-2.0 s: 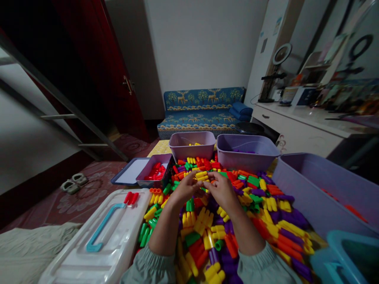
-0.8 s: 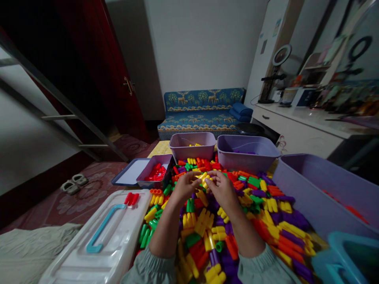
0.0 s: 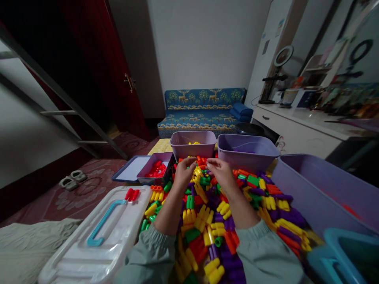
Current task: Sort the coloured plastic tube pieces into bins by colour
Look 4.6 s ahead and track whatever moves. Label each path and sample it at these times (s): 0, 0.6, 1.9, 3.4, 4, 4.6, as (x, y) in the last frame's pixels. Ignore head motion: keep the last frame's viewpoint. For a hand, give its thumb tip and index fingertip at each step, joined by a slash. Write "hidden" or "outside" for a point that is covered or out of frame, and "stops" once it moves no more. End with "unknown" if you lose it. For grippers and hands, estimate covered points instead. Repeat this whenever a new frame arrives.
left hand: (197, 164)/(198, 160) (205, 198)/(207, 193) (213, 175)/(209, 172) (200, 184)/(203, 178) (203, 191)/(206, 188) (204, 198)/(216, 188)
right hand: (207, 164)/(206, 161) (224, 201)/(216, 191) (215, 177)/(213, 168) (225, 180)/(222, 176) (217, 204)/(212, 193) (213, 202)/(210, 194)

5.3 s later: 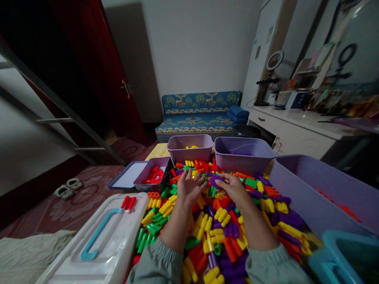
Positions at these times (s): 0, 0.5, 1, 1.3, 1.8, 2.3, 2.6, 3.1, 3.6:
purple plastic tube piece: (216, 181) (237, 148) hidden hidden hidden hidden hidden hidden hidden
yellow plastic tube piece: hidden hidden hidden hidden (202, 202) (196, 178) (205, 184) (196, 179) (198, 197)
yellow plastic tube piece: hidden hidden hidden hidden (217, 193) (210, 186) hidden hidden hidden
left hand: (188, 168)/(196, 167) (201, 149)/(209, 148) (204, 180)/(203, 177) (200, 196)/(202, 186) (198, 205)/(204, 199) (201, 181)/(199, 183) (209, 189)/(206, 191) (194, 184)/(194, 180) (199, 204)/(206, 197)
right hand: (214, 181)/(213, 178) (231, 150)/(236, 150) (226, 182)/(226, 178) (223, 200)/(220, 190) (219, 197)/(219, 197) (211, 189)/(210, 185) (212, 180)/(211, 176) (223, 181)/(224, 171) (210, 210)/(205, 203)

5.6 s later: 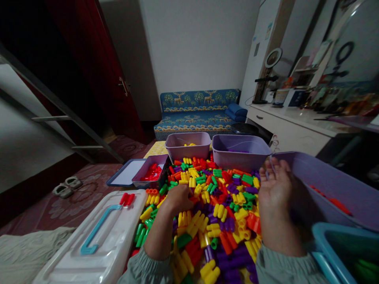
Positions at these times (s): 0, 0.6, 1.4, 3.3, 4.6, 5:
left hand: (191, 202)/(191, 204) (197, 201)/(199, 190) (193, 195)/(195, 190) (183, 203)/(187, 196) (200, 188)/(199, 184) (201, 202)/(202, 184)
right hand: (279, 165)/(283, 162) (210, 202)/(203, 192) (206, 188)/(208, 188) (209, 188)/(207, 183) outside (215, 189)/(213, 175)

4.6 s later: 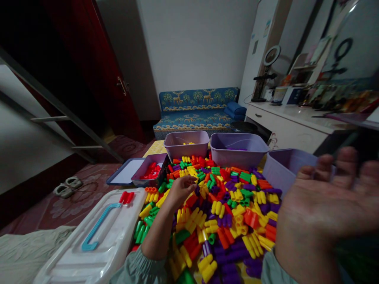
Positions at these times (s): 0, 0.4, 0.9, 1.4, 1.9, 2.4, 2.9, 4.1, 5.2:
green plastic tube piece: hidden (212, 180) (204, 185) (198, 185) hidden hidden hidden hidden hidden
left hand: (198, 186)/(197, 181) (199, 199)/(201, 182) (193, 195)/(198, 185) (188, 193)/(193, 186) (169, 179)/(171, 170) (183, 184)/(187, 177) (157, 185)/(160, 184) (172, 178)/(173, 169) (198, 198)/(195, 185)
right hand: outside/(370, 156) (213, 187)/(211, 173) (201, 191)/(199, 184) (195, 189)/(192, 184) (205, 185)/(203, 182) (203, 186)/(201, 184) (203, 187)/(202, 184) (203, 188)/(202, 185) (199, 193)/(196, 188)

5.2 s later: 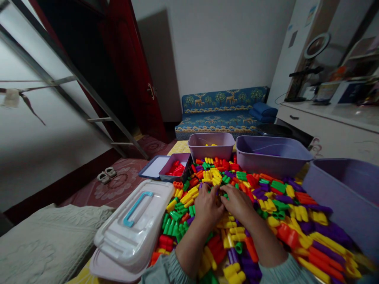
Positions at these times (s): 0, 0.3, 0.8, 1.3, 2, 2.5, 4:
left hand: (222, 201)/(219, 188) (222, 200)/(219, 188) (221, 199)/(219, 189) (221, 199)/(219, 188) (220, 199)/(219, 188) (215, 195)/(215, 187) (216, 197)/(218, 187)

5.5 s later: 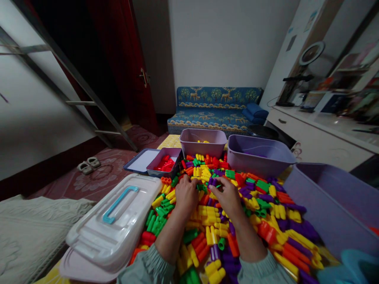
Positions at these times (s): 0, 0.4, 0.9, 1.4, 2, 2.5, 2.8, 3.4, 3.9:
purple plastic tube piece: (213, 182) (211, 183) (211, 183) (210, 183) (204, 185) (210, 181) (210, 183) hidden hidden
left hand: (195, 188)/(197, 183) (193, 187)/(194, 184) (194, 187)/(194, 182) (196, 177)/(198, 182) (204, 179)/(205, 177) (207, 181)/(206, 179) (209, 184)/(206, 178) (212, 196)/(214, 185) (201, 189)/(202, 181)
right hand: (211, 185)/(211, 183) (210, 186)/(210, 183) (209, 187)/(209, 183) (208, 186)/(209, 182) (203, 188)/(201, 184) (207, 183)/(208, 183) (209, 184)/(208, 178) (234, 176)/(234, 175) (233, 176)/(232, 174)

